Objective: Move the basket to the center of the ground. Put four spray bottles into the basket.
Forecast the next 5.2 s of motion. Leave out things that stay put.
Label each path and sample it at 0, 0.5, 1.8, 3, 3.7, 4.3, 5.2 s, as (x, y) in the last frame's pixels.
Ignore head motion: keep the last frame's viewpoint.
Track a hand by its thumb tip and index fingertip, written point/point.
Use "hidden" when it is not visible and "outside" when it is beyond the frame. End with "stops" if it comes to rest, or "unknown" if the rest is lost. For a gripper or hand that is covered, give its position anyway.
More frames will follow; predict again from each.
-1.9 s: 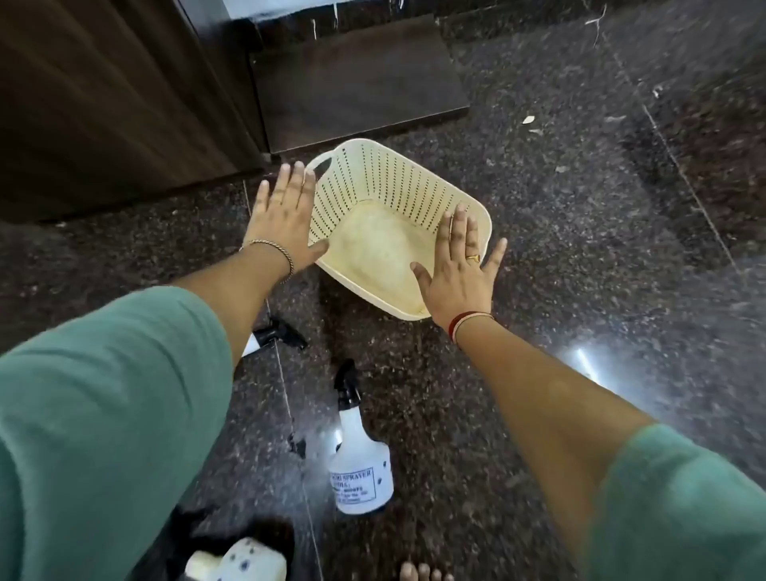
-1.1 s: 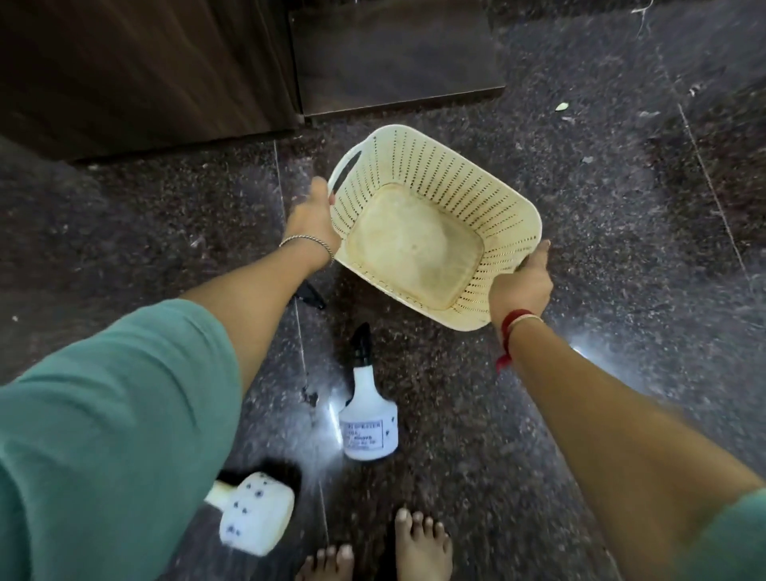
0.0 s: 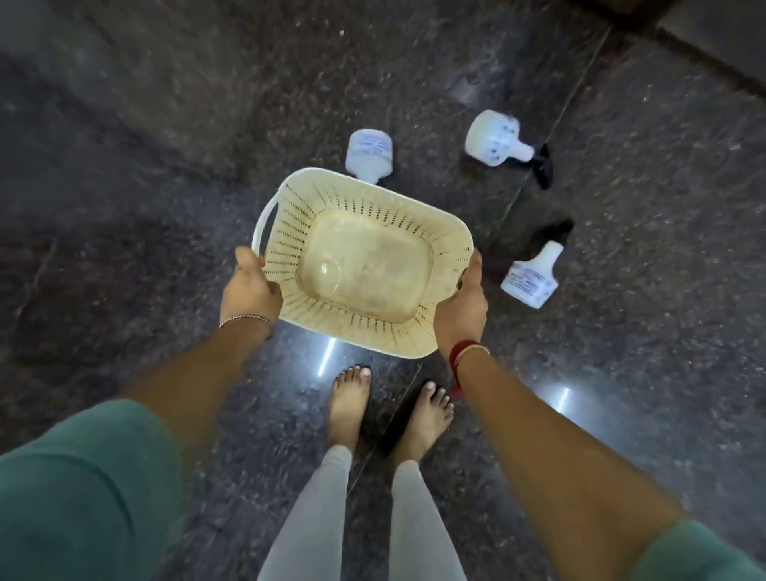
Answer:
cream plastic basket: (364, 264) (320, 307) (370, 282) stops
white spray bottle with black trigger: (429, 273) (429, 273) (428, 277) (378, 280) (324, 277) (336, 275) (336, 289)
left hand: (262, 284)/(252, 266) (239, 335)/(232, 320) (341, 287)/(354, 242) (372, 371)/(365, 358) (336, 318)/(301, 271) (329, 294)/(335, 253) (335, 288)/(346, 254)
right hand: (455, 296)/(478, 250) (399, 324)/(404, 285) (407, 247)/(417, 241) (372, 288)/(373, 263) (325, 288)/(321, 268) (344, 303)/(333, 286) (360, 194)/(350, 189)

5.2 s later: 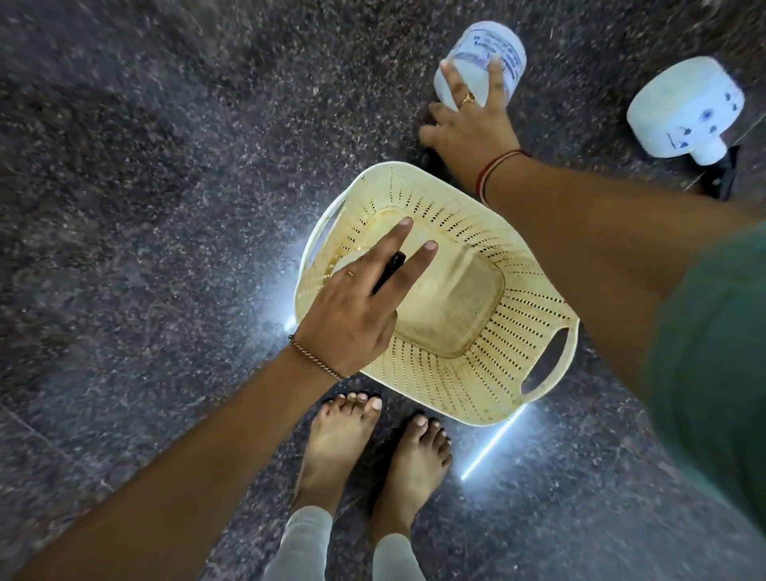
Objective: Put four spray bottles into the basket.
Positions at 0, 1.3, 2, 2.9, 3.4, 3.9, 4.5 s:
white spray bottle with black trigger: (480, 72) (455, 251) (429, 243) stops
white spray bottle with black trigger: (665, 341) (665, 341) (665, 341) (665, 341) (664, 336) (688, 392) (491, 341)
left hand: (384, 290)/(424, 238) (374, 294)/(391, 220) (390, 310)/(394, 227) (660, 359)/(732, 300) (661, 335)/(700, 275) (746, 400)/(714, 303) (454, 363)/(502, 344)
right hand: (449, 137)/(433, 125) (450, 256)/(471, 249) (417, 266)/(468, 232) (641, 314)/(727, 322) (634, 314)/(705, 323) (577, 387)/(712, 345) (489, 393)/(532, 335)

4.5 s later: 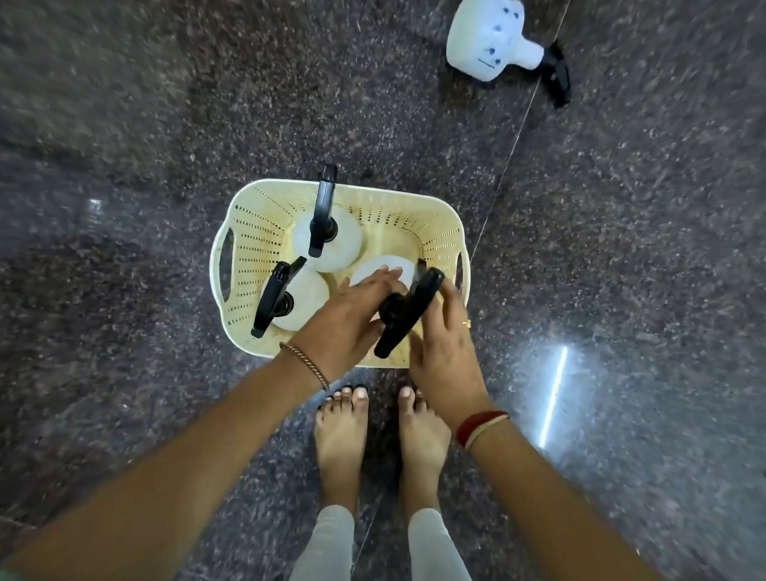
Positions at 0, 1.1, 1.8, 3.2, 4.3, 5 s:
white spray bottle with black trigger: (387, 287) (353, 308) stops
white spray bottle with black trigger: (490, 38) (490, 38) (483, 22) (373, 247) (421, 191) (377, 248)
left hand: (374, 321)/(404, 286) (354, 350)/(353, 315) (433, 219)/(409, 177) (398, 335)/(389, 202) (398, 338)/(369, 269) (366, 317)/(369, 279)
right hand: (423, 333)/(419, 268) (482, 120)/(519, 59) (460, 71)/outside (387, 285)/(352, 251) (507, 172)/(520, 130) (427, 267)/(410, 268)

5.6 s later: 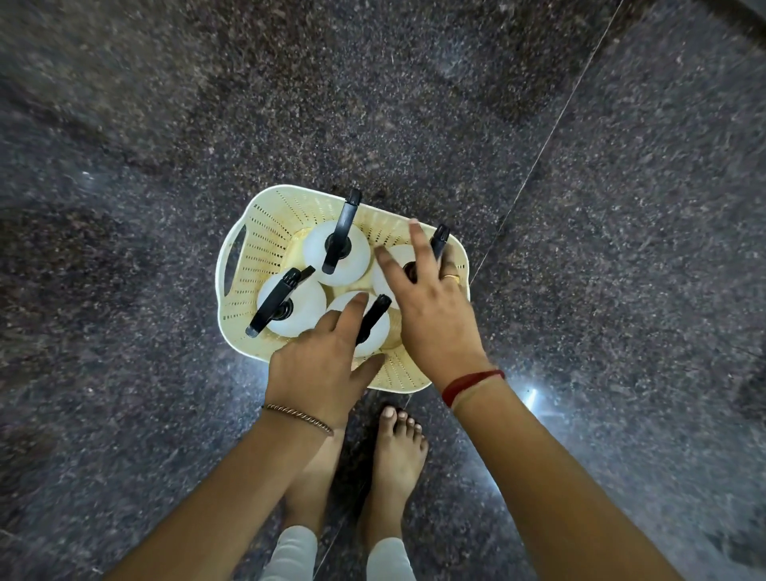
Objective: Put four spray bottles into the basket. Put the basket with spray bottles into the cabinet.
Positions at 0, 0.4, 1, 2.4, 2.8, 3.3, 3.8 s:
cream plastic basket: (342, 287) (342, 287) (342, 287) (346, 289) (386, 302) outside outside
white spray bottle with black trigger: (291, 303) (291, 303) (295, 304) (291, 306) (317, 319) (497, 35) outside
white spray bottle with black trigger: (336, 252) (336, 252) (328, 246) (335, 252) (367, 252) outside outside
white spray bottle with black trigger: (360, 322) (360, 322) (360, 322) (359, 322) (407, 333) outside outside
white spray bottle with black trigger: (401, 271) (401, 271) (401, 271) (408, 273) (473, 261) outside outside
left hand: (384, 346)/(363, 293) (291, 322)/(259, 283) (286, 313)/(270, 311) (244, 250)/(240, 252) (261, 252)/(251, 257) outside outside
right hand: (420, 303)/(386, 251) (337, 231)/(381, 278) (336, 210)/(340, 238) (449, 316)/(439, 303) (518, 317)/(505, 307) outside outside

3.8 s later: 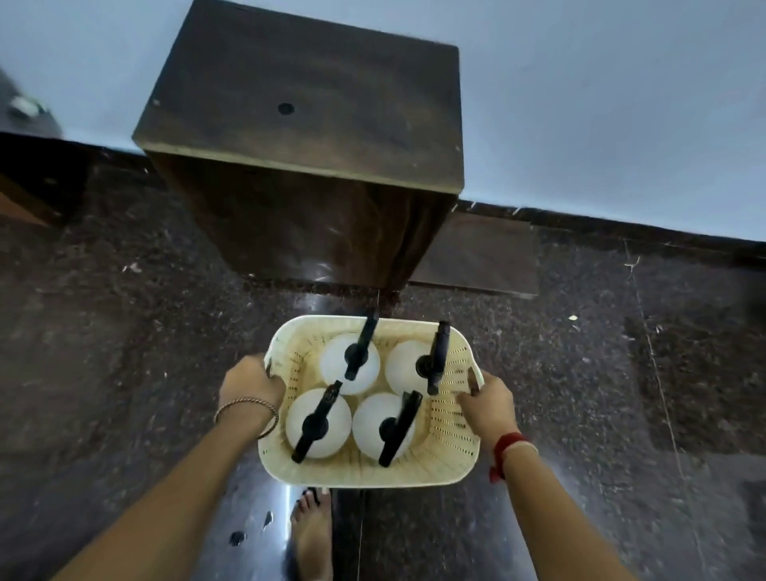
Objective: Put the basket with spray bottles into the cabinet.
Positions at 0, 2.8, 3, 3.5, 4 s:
cream plastic basket: (369, 400) (508, 387) (479, 380) (391, 365) (354, 353)
white spray bottle with black trigger: (318, 423) (446, 366) (416, 364) (332, 362) (301, 360)
white spray bottle with black trigger: (349, 363) (494, 352) (462, 345) (376, 334) (339, 326)
white spray bottle with black trigger: (384, 426) (486, 409) (459, 403) (377, 392) (348, 381)
white spray bottle with black trigger: (414, 368) (535, 392) (503, 381) (418, 362) (382, 344)
dark wooden cabinet door: (309, 228) (252, 300) (235, 309) (168, 332) (77, 328)
left hand: (270, 377)/(272, 381) (425, 404)/(429, 411) (401, 419)/(403, 424) (317, 454)/(302, 436) (340, 526)/(319, 501)
right hand: (462, 397)/(454, 391) (554, 441)/(562, 439) (527, 433)/(532, 421) (450, 409)/(452, 403) (423, 384)/(423, 374)

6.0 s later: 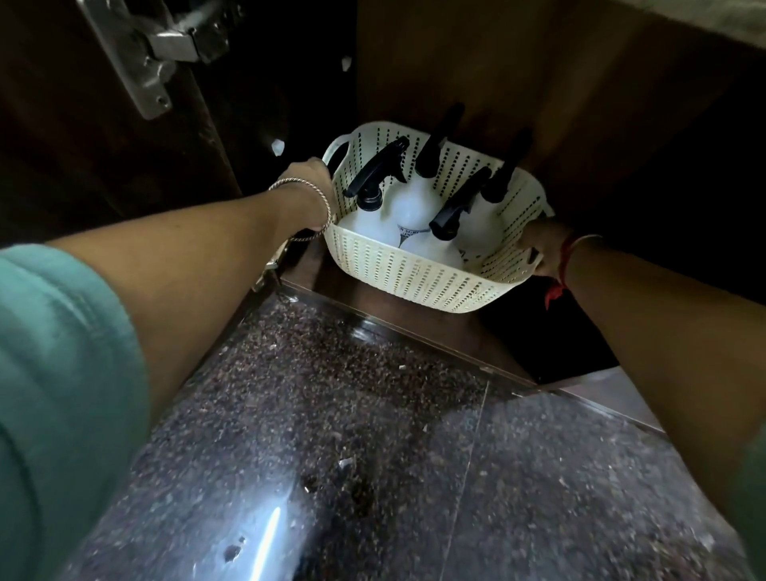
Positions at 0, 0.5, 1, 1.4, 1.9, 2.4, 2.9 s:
cream plastic basket: (428, 237) (432, 213) (428, 209) (428, 209) (428, 209) (428, 209) hidden
white spray bottle with black trigger: (362, 243) (371, 220) (365, 218) (365, 218) (365, 218) (365, 218) hidden
white spray bottle with black trigger: (411, 216) (417, 193) (415, 190) (415, 190) (415, 190) (415, 190) hidden
white spray bottle with black trigger: (427, 270) (433, 243) (429, 237) (429, 237) (429, 237) (429, 237) hidden
white spray bottle with black trigger: (479, 242) (483, 216) (487, 215) (487, 215) (487, 215) (487, 215) hidden
dark wooden cabinet door: (90, 132) (90, 132) (90, 132) (90, 132) outside (288, 384) (371, 259)

